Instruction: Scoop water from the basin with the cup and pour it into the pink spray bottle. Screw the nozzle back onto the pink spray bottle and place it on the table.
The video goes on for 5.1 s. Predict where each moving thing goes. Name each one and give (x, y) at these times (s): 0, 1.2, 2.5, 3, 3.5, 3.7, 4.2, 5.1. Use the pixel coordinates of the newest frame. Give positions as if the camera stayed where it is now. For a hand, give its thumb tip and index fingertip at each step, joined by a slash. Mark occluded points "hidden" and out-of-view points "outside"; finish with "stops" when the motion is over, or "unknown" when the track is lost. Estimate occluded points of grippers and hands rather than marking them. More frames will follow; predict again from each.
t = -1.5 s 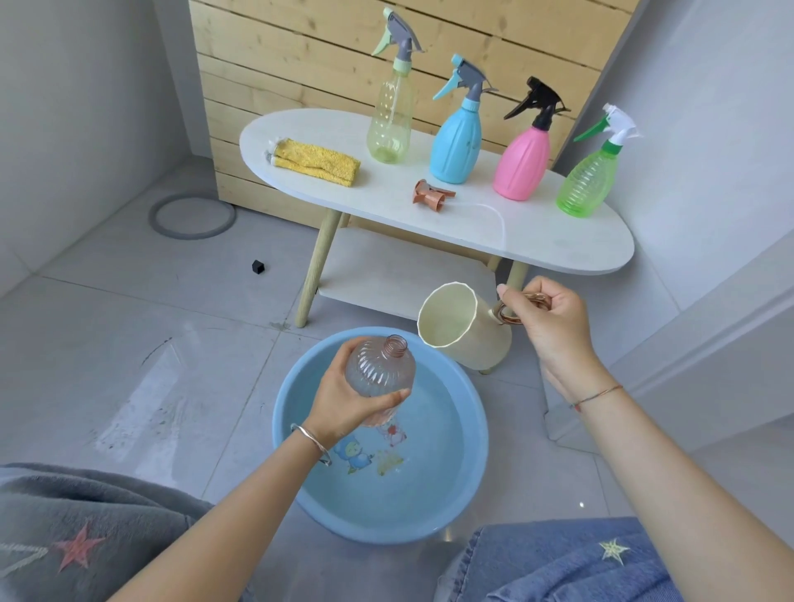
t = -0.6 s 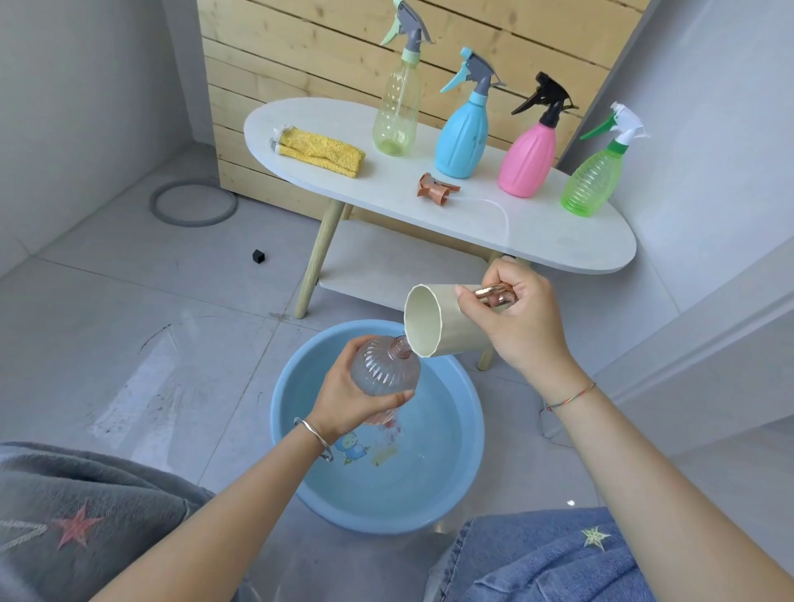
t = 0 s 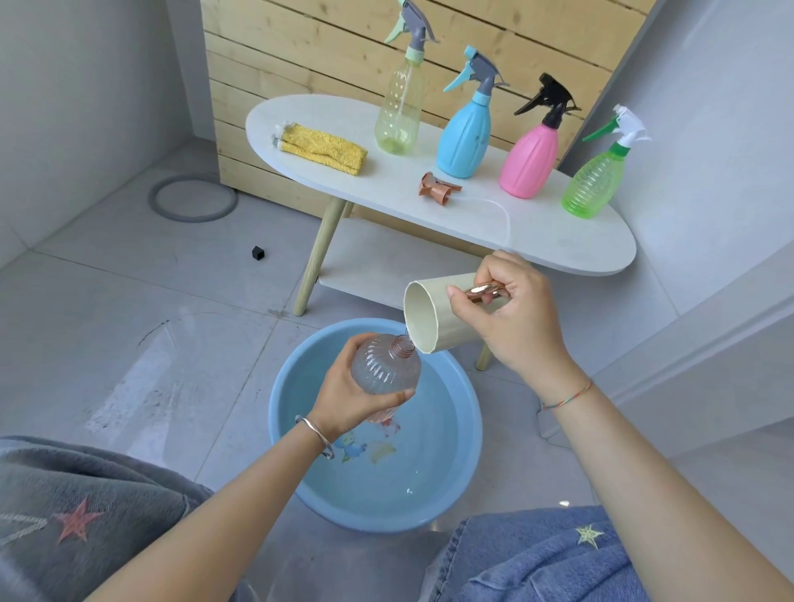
clear pink ribbed bottle: (386, 372) (456, 196) (483, 151) (407, 140) (417, 155) (442, 162) (451, 171) (450, 169)
copper-pink spray nozzle: (437, 187) hidden hidden (432, 187) (521, 43) outside outside (475, 118)
cream cup with ring handle: (444, 313) (559, 218) (559, 165) stops
left hand: (413, 395)/(384, 343) (488, 213)/(444, 164) (505, 161)/(470, 131) (430, 149)/(397, 124) (440, 161)/(409, 140) (465, 175)/(436, 150) (471, 190)/(444, 155) (472, 188)/(443, 157)
right hand: (452, 283)/(487, 299) (623, 213)/(642, 235) (583, 159)/(604, 153) (434, 189)/(440, 190) (516, 52)/(511, 48) (537, 0)/outside (492, 3)/outside (458, 138)/(458, 115)

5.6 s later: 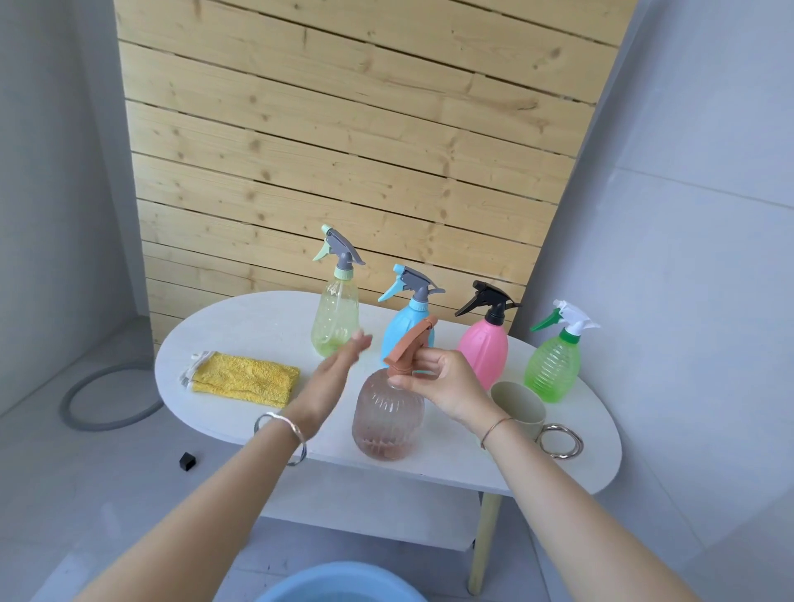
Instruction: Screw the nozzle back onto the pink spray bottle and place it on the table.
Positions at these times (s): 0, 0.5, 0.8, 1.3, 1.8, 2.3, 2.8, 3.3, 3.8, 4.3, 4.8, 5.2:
clear pink ribbed bottle: (388, 416) (388, 416) (388, 416) (388, 416) (388, 416) (388, 416) (388, 416) (388, 416) (388, 412) (405, 417) (368, 389) (251, 308)
copper-pink spray nozzle: (409, 345) (417, 343) (417, 345) (420, 346) (419, 347) (418, 348) (418, 348) (414, 350) (414, 349) (426, 353) (384, 317) (255, 239)
left hand: (381, 338)/(380, 339) (422, 344)/(427, 336) (421, 345)/(424, 336) (418, 346)/(422, 335) (418, 347)/(420, 335) (417, 347)/(420, 337) (416, 347)/(417, 336) (375, 343)/(369, 324) (390, 443)/(380, 380) (377, 414)/(380, 384) (342, 356)/(353, 357) (229, 271)/(242, 278)
right hand: (388, 380)/(390, 360) (391, 373)/(391, 362) (387, 374)/(390, 359) (394, 371)/(391, 360) (386, 372)/(394, 364) (399, 372)/(391, 355) (396, 369)/(390, 356) (394, 373)/(388, 357) (392, 378)/(390, 362) (418, 410)/(439, 379) (351, 410)/(392, 352) (243, 323)/(273, 276)

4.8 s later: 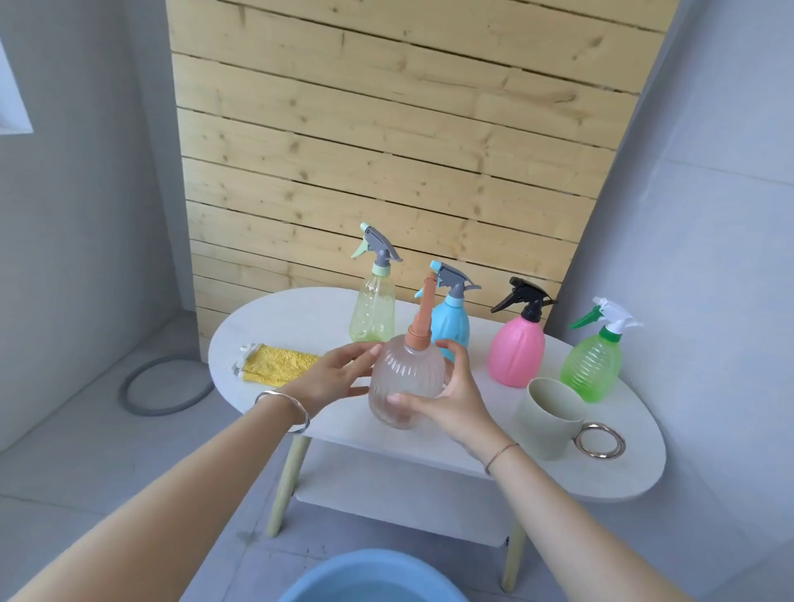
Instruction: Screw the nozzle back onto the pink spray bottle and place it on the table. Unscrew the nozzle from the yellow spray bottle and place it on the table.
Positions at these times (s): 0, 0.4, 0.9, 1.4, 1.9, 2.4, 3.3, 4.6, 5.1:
clear pink ribbed bottle: (407, 381) (300, 304) (301, 316) (306, 311) stops
copper-pink spray nozzle: (423, 312) (302, 237) (304, 260) (303, 255) stops
clear yellow-green bottle: (373, 309) (373, 309) (373, 309) (373, 309) (373, 309) (373, 309) (424, 334) (423, 382) (361, 421)
gray and pale green spray nozzle: (377, 246) (377, 246) (377, 246) (377, 246) (377, 246) (377, 246) (484, 166) (510, 191) (520, 162)
left hand: (382, 349)/(391, 350) (276, 268)/(286, 274) (283, 283)/(291, 288) (287, 288)/(288, 288) (295, 286)/(285, 287) (337, 292)/(296, 263) (439, 282)/(442, 286) (449, 302)/(451, 324) (393, 373)/(387, 380)
right hand: (390, 401)/(430, 346) (288, 316)/(314, 272) (291, 324)/(312, 286) (319, 317)/(334, 290) (323, 311)/(331, 284) (366, 270)/(397, 259) (473, 206)/(455, 199) (500, 215)/(484, 205) (515, 177)/(510, 168)

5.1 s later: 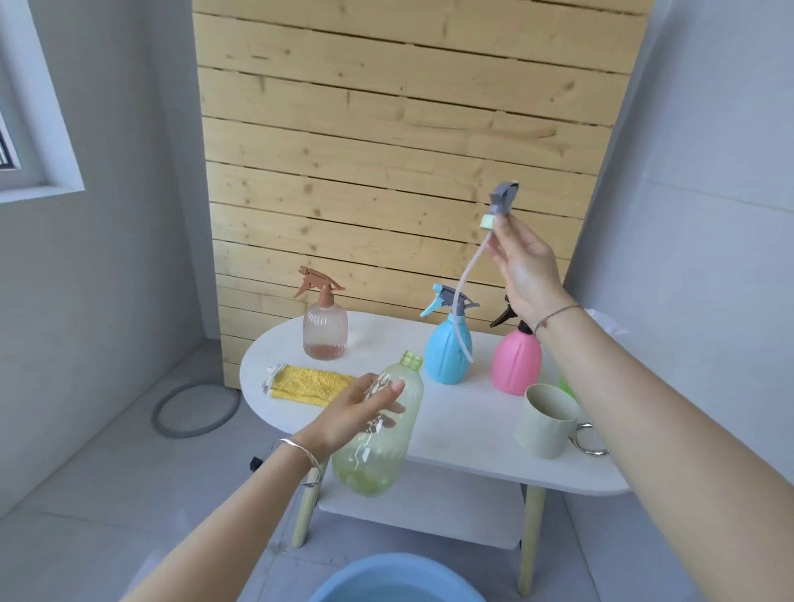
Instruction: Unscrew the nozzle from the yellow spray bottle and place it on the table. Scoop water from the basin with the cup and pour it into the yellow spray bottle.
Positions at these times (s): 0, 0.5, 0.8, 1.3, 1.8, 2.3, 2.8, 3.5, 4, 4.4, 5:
cream cup with ring handle: (547, 421) (547, 421) (547, 421) (544, 420) (593, 469) outside outside outside outside outside outside
clear yellow-green bottle: (378, 426) (368, 430) (382, 433) (446, 449) (425, 537) outside outside outside outside outside outside
gray and pale green spray nozzle: (500, 202) (417, 390) (425, 391) stops
left hand: (404, 381)/(399, 389) (379, 388)/(383, 389) (395, 394)/(392, 392) (465, 415)/(459, 409) (449, 521)/(435, 498) outside outside outside outside outside outside
right hand: (496, 216)/(492, 209) (417, 405)/(422, 400) (430, 387)/(436, 386) (593, 420)/(584, 431) (657, 475)/(654, 504) outside outside outside outside outside outside

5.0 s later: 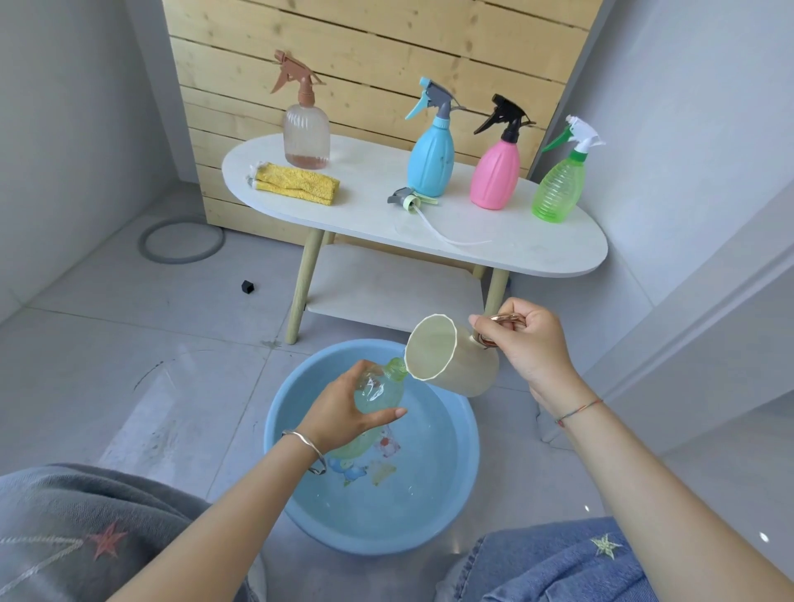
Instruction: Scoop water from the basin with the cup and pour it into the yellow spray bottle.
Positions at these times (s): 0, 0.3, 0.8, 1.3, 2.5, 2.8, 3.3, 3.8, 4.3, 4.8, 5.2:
cream cup with ring handle: (452, 355) (451, 352) (453, 346) (450, 347) (432, 343) (428, 340) (436, 334) (420, 432) (404, 461) (386, 422) (425, 358)
clear yellow-green bottle: (373, 401) (372, 402) (374, 404) (374, 412) (374, 413) (374, 413) (362, 409) (337, 399) (335, 396) (330, 386) (346, 382)
left hand: (403, 411)/(382, 376) (402, 411)/(379, 376) (404, 412)/(383, 377) (405, 416)/(383, 382) (406, 418)/(384, 384) (405, 417)/(384, 384) (395, 401)/(372, 377) (366, 385)/(344, 365) (363, 382)/(340, 363) (356, 372)/(334, 357) (378, 365)/(352, 346)
right hand: (472, 318)/(499, 329) (470, 315)/(497, 330) (468, 312)/(503, 324) (458, 314)/(494, 323) (433, 325)/(465, 327) (425, 328)/(457, 329) (453, 302)/(482, 320) (420, 404)/(445, 415) (394, 435)/(414, 445) (414, 405)/(428, 415) (460, 337)/(468, 349)

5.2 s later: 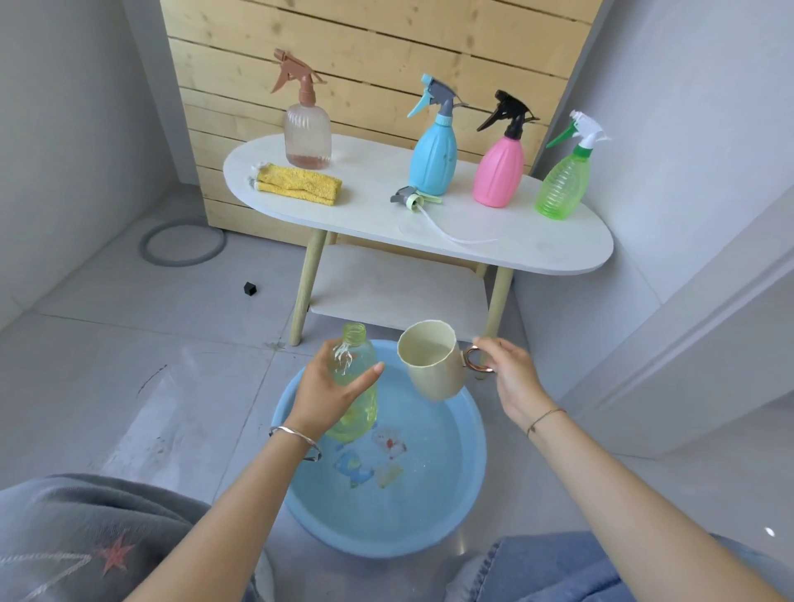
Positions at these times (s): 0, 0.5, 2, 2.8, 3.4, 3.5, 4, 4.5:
cream cup with ring handle: (432, 359) (441, 343) (459, 346) (454, 347) (445, 347) (443, 346) (434, 348) (452, 354)
clear yellow-green bottle: (352, 384) (378, 398) (385, 413) (388, 418) (389, 420) (389, 420) (389, 420) (373, 417)
left hand: (385, 366)/(358, 347) (413, 391)/(390, 365) (419, 414)/(392, 384) (419, 420)/(394, 388) (421, 421)/(395, 388) (422, 420)/(396, 389) (421, 421)/(396, 389) (404, 410)/(380, 386)
right hand: (468, 337)/(475, 349) (489, 314)/(509, 330) (473, 307)/(511, 322) (462, 311)/(500, 322) (448, 321)/(483, 327) (445, 323)/(479, 328) (429, 332)/(463, 334) (471, 320)/(489, 332)

